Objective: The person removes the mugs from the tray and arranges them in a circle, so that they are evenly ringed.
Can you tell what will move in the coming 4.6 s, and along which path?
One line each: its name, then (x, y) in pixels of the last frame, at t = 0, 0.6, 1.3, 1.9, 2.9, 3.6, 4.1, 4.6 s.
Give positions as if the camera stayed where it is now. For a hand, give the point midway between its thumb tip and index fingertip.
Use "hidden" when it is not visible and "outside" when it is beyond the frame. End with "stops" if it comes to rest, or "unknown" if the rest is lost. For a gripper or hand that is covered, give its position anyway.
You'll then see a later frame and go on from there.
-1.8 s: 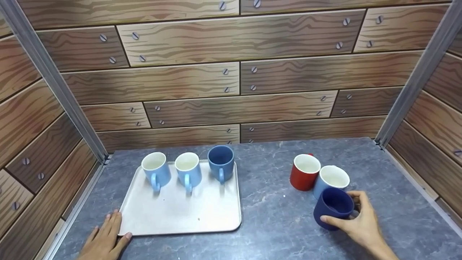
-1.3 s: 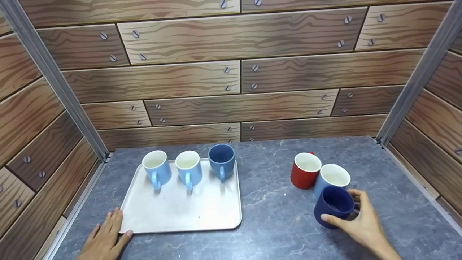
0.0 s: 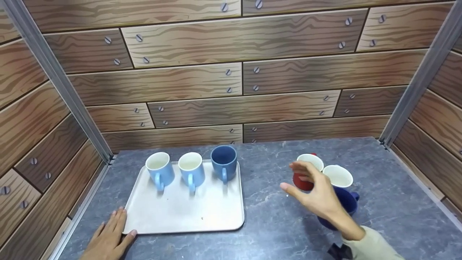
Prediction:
slate blue mug: (224, 162) (224, 162) (224, 162) (224, 162) (226, 158) (243, 162) (256, 168) (269, 176)
right hand: (291, 175) (264, 175) (235, 178) (229, 179) (235, 178) (254, 182) (271, 187) (286, 193)

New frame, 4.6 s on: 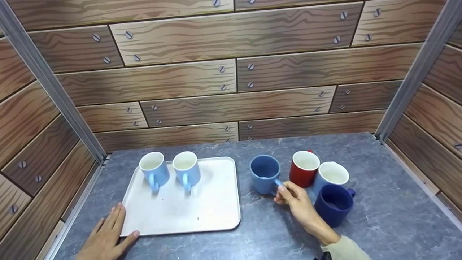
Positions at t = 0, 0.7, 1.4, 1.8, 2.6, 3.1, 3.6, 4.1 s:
slate blue mug: (265, 174) (279, 176) (282, 177) stops
right hand: (283, 191) (295, 195) (300, 193) (304, 188) (305, 179) (270, 178) (229, 176) (212, 175)

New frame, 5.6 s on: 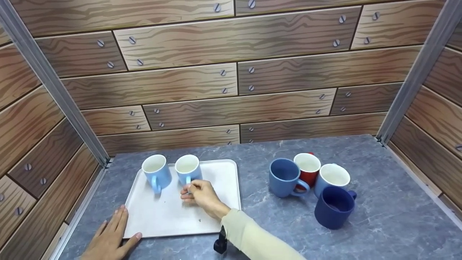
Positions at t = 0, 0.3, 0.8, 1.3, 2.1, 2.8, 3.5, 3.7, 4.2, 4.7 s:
light blue mug with white interior: (188, 171) (190, 172) (192, 169) (199, 173) (231, 182) (258, 193) (275, 203) (281, 204) (289, 206) (290, 207)
right hand: (193, 189) (197, 190) (202, 187) (216, 190) (249, 199) (279, 211) (297, 222) (302, 223) (310, 227) (307, 222)

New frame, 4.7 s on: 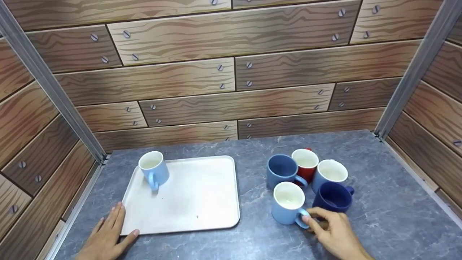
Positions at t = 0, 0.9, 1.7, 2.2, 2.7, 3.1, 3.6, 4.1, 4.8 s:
right hand: (304, 217) (307, 204) (302, 190) (235, 176) (193, 179) (177, 177) (165, 184) (160, 186) (169, 187)

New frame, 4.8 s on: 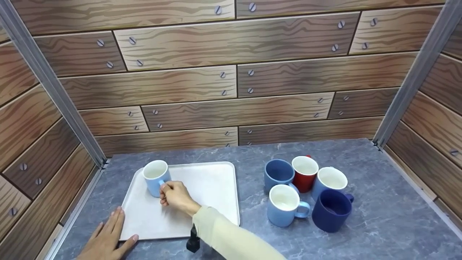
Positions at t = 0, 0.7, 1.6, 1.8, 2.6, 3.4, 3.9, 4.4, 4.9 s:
light blue mug with white interior: (157, 178) (167, 186) (183, 191) (187, 191) (213, 198) (250, 215) (282, 229) (306, 230) (311, 228)
right hand: (170, 192) (187, 197) (206, 203) (211, 204) (240, 210) (283, 227) (316, 237) (338, 238) (343, 238)

